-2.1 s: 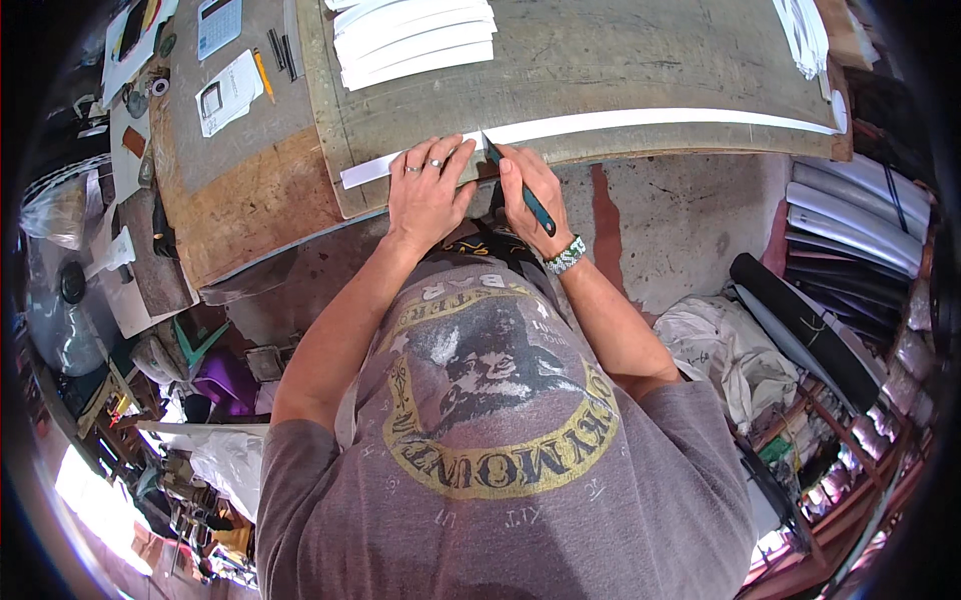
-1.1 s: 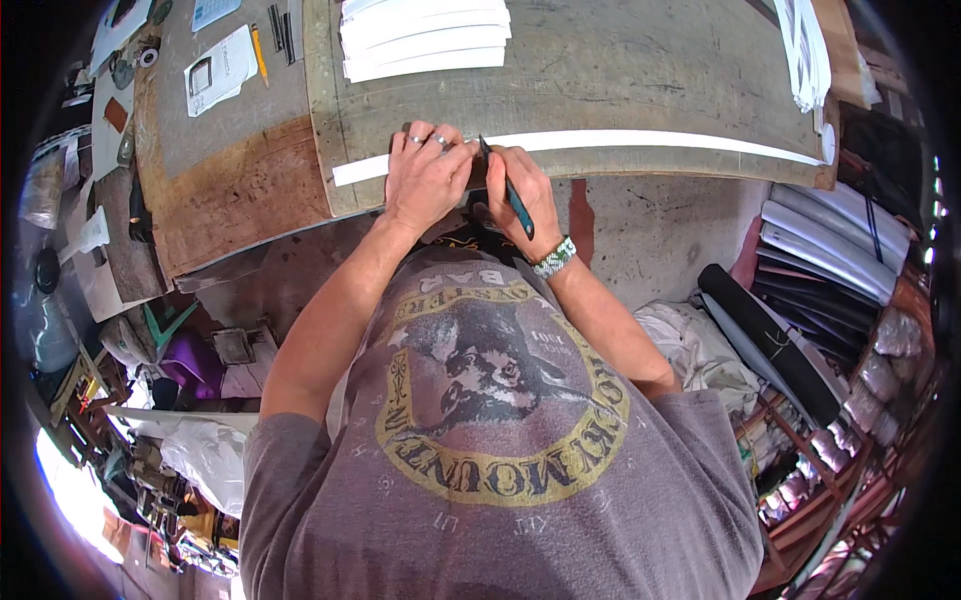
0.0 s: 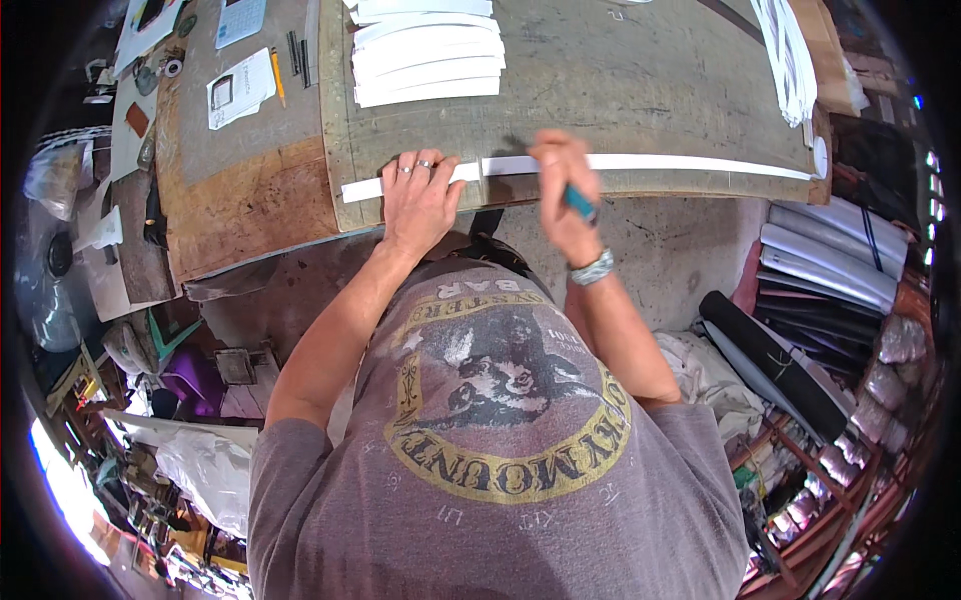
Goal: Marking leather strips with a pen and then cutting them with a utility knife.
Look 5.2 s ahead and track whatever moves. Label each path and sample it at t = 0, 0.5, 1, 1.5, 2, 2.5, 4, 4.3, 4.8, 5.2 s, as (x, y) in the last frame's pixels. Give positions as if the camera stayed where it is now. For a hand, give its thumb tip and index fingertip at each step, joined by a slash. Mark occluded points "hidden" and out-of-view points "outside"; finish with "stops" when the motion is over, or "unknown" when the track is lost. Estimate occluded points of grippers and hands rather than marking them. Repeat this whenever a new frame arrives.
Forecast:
teal utility knife: (575, 198) (577, 93) (570, 65) stops
long white leather strip: (653, 162) (653, 162) (653, 162) (653, 162) (653, 162) (679, 161) (580, 164) (586, 165) (603, 162) (597, 164)
short white leather piece: (408, 181) (409, 185) (424, 64) (423, 58) (422, 61) (422, 61) hidden hidden hidden hidden
left hand: (457, 186)/(456, 166) (446, 187)/(444, 173) (388, 74)/(377, 53) (364, 72)/(346, 70) (390, 92)/(372, 77) (537, 172)/(538, 154) (422, 226)/(413, 179) (419, 226)/(411, 180) unknown
right hand: (546, 155)/(540, 151) (568, 108)/(588, 95) (484, 61)/(491, 68) (489, 50)/(491, 56) (574, 102)/(577, 86) (579, 96)/(576, 78) (466, 182)/(458, 171) (476, 183)/(469, 168) (508, 187)/(499, 168) (509, 199)/(480, 175)

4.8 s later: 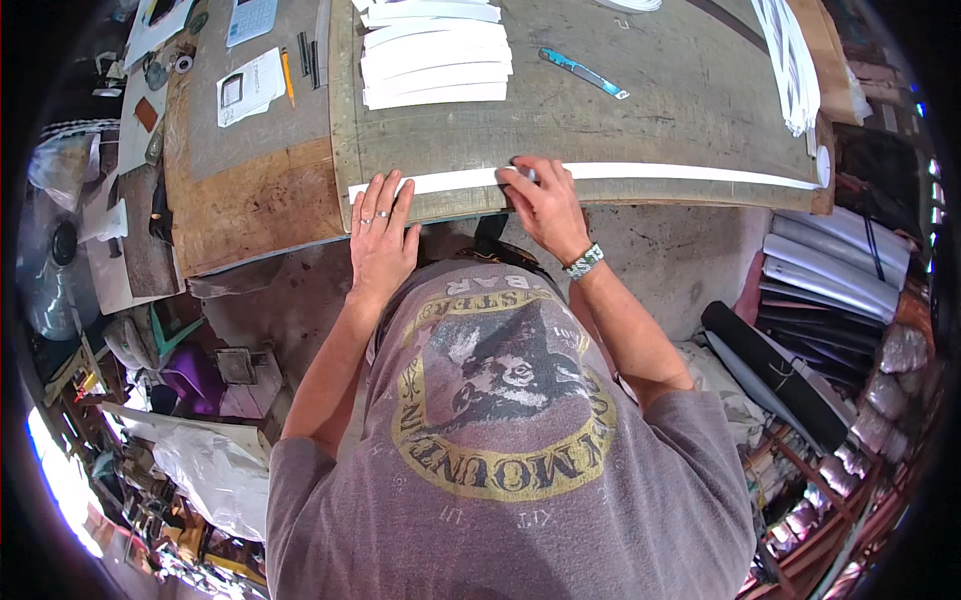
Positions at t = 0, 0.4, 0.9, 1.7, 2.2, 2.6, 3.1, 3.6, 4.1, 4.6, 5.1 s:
teal utility knife: (583, 73) (583, 73) (583, 73) (559, 61) (591, 139) (532, 228) (518, 232) (515, 225) (508, 212) (508, 225) (575, 189)
short white leather piece: hidden hidden hidden hidden hidden hidden hidden hidden hidden (392, 193) (419, 184)
right hand: (515, 191)/(506, 172) (515, 204)/(487, 179) (505, 200)/(485, 180) (573, 82)/(585, 77) (566, 113)/(560, 126) (517, 197)/(510, 184) (500, 202)/(500, 188) (498, 198)/(498, 185) (497, 193)/(497, 183) (498, 205)/(497, 191) (558, 152)/(547, 159)

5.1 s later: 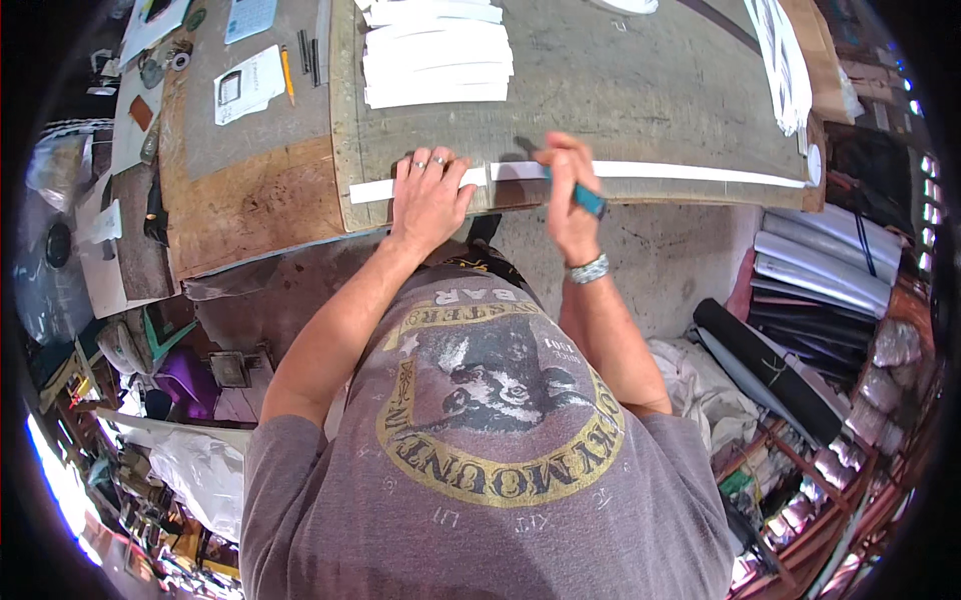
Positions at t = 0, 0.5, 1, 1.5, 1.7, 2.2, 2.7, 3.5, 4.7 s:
teal utility knife: (577, 189) (580, 89) (604, 74) stops
long white leather strip: (655, 171) (655, 171) (655, 171) (655, 171) (655, 171) (675, 171) (678, 173) (599, 163) (602, 165)
short white leather piece: (417, 184) (413, 184) (417, 50) (417, 60) (427, 58) (427, 58) hidden hidden hidden
left hand: (471, 189)/(467, 168) (450, 181)/(451, 168) (382, 62)/(372, 49) (369, 58)/(352, 73) (370, 58)/(355, 71) (528, 180)/(521, 158) (524, 183)/(522, 171) (442, 229)/(436, 184) (412, 234)/(413, 189)
right hand: (557, 152)/(546, 159) (565, 108)/(586, 94) (487, 46)/(497, 55) (475, 44)/(496, 58) (508, 50)/(524, 58) (599, 107)/(596, 90) (569, 188)/(566, 166) (477, 180)/(469, 164) (517, 191)/(505, 172)

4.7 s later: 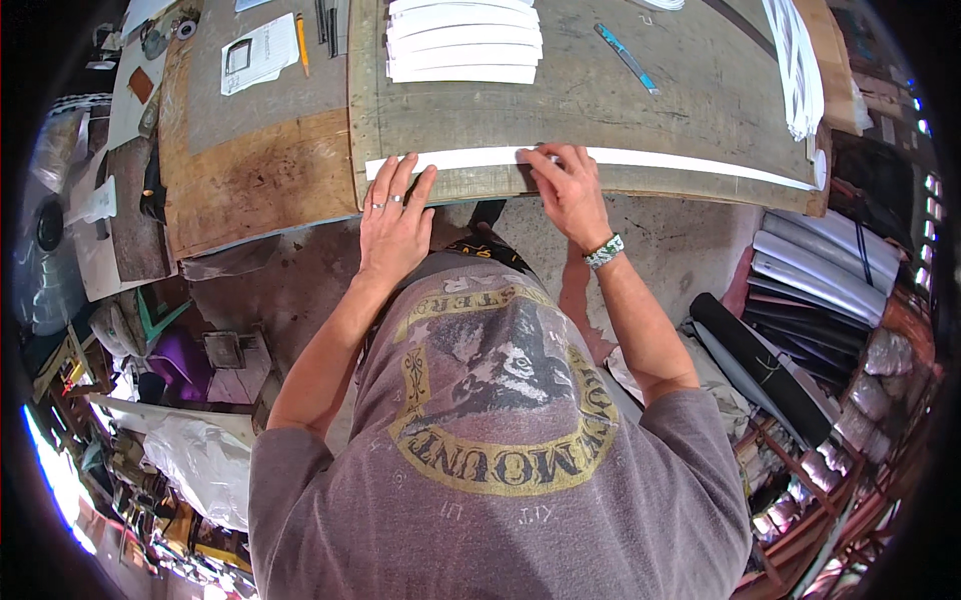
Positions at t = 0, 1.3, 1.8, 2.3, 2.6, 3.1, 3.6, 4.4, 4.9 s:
teal utility knife: (626, 58) (606, 42) (638, 94) (598, 190) (555, 207) (550, 207) (544, 202) (539, 205) (541, 212)
left hand: (427, 213)/(433, 167) (455, 208)/(451, 165) (434, 211)/(445, 169) (473, 205)/(484, 165) (478, 203)/(490, 162) (480, 201)/(490, 163) (490, 166)/(491, 153) (495, 164)/(494, 158) (473, 169)/(472, 152)
right hand: (539, 175)/(529, 156) (601, 61)/(600, 58) (582, 70)/(578, 82) (568, 160)/(552, 154) (525, 180)/(522, 164) (524, 177)/(520, 165) (521, 175)/(519, 171) stops

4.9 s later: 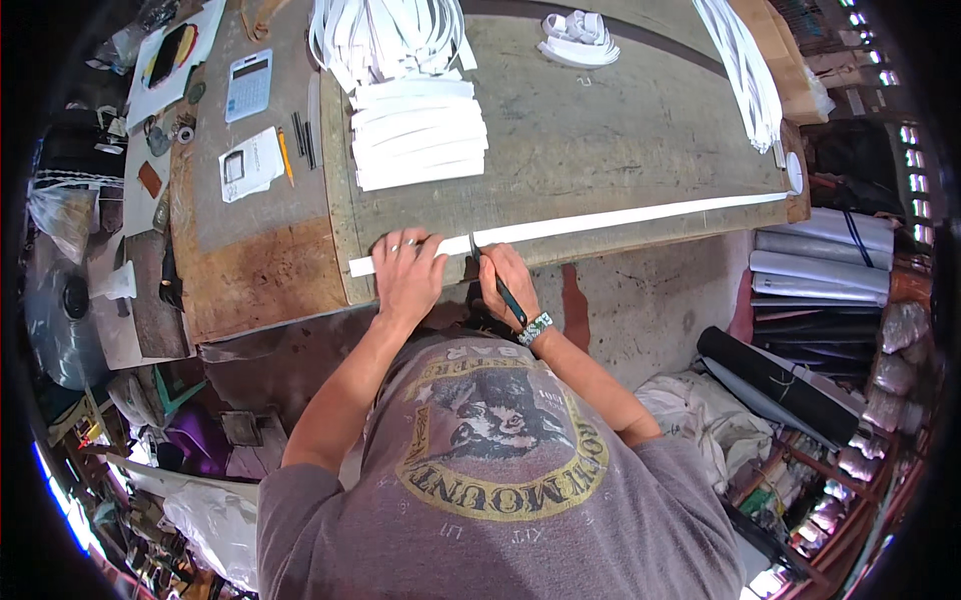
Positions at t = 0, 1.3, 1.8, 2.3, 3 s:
teal utility knife: (503, 289) (543, 124) stops
long white leather strip: (631, 214) (631, 214) (631, 214) (657, 215) (572, 227)
short white leather piece: (408, 255) (422, 108) (412, 118) (412, 118) hidden
left hand: (444, 257)/(440, 242) (367, 128)/(340, 111) (313, 146)/(304, 132) (392, 246)/(395, 236) (444, 295)/(437, 253)
right hand: (485, 262)/(484, 254) (549, 141)/(556, 128) (530, 195)/(530, 180) (508, 253)/(507, 237) (456, 258)/(447, 241)

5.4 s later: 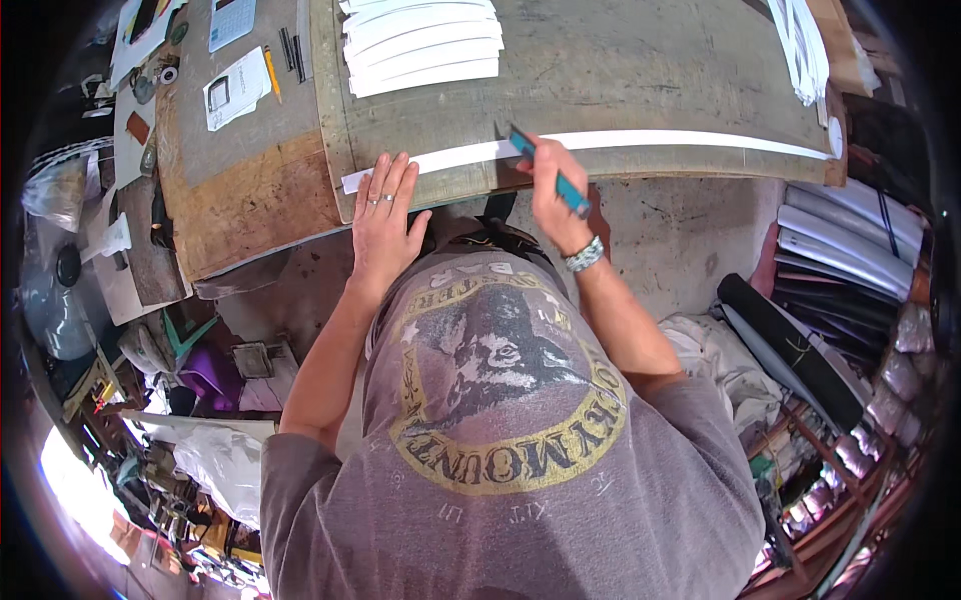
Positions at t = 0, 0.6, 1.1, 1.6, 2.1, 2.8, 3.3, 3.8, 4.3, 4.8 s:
teal utility knife: (553, 174) (521, 202) (513, 199) (508, 192) (510, 205) (597, 72) (608, 48) stops
long white leather strip: (613, 138) (613, 138) (613, 138) (613, 138) (613, 138) (613, 138) (613, 138) (613, 138) (613, 138) (689, 138)
short white leather piece: hidden hidden hidden hidden (394, 174) (413, 164) (438, 40) (417, 28) stops
left hand: (425, 213)/(415, 163) (423, 215)/(417, 161) (449, 184)/(444, 154) (480, 163)/(480, 152) (476, 162)/(476, 151) (441, 164)/(447, 145) (412, 55)/(410, 34) (353, 49)/(338, 54) (513, 136)/(506, 112) (520, 157)/(524, 141)
right hand: (546, 146)/(526, 141) (510, 178)/(504, 163) (503, 176)/(500, 165) (501, 174)/(499, 162) (503, 183)/(501, 173) (582, 83)/(604, 86) (487, 50)/(509, 63) (484, 32)/(498, 48) (598, 95)/(599, 78) (560, 153)/(555, 135)

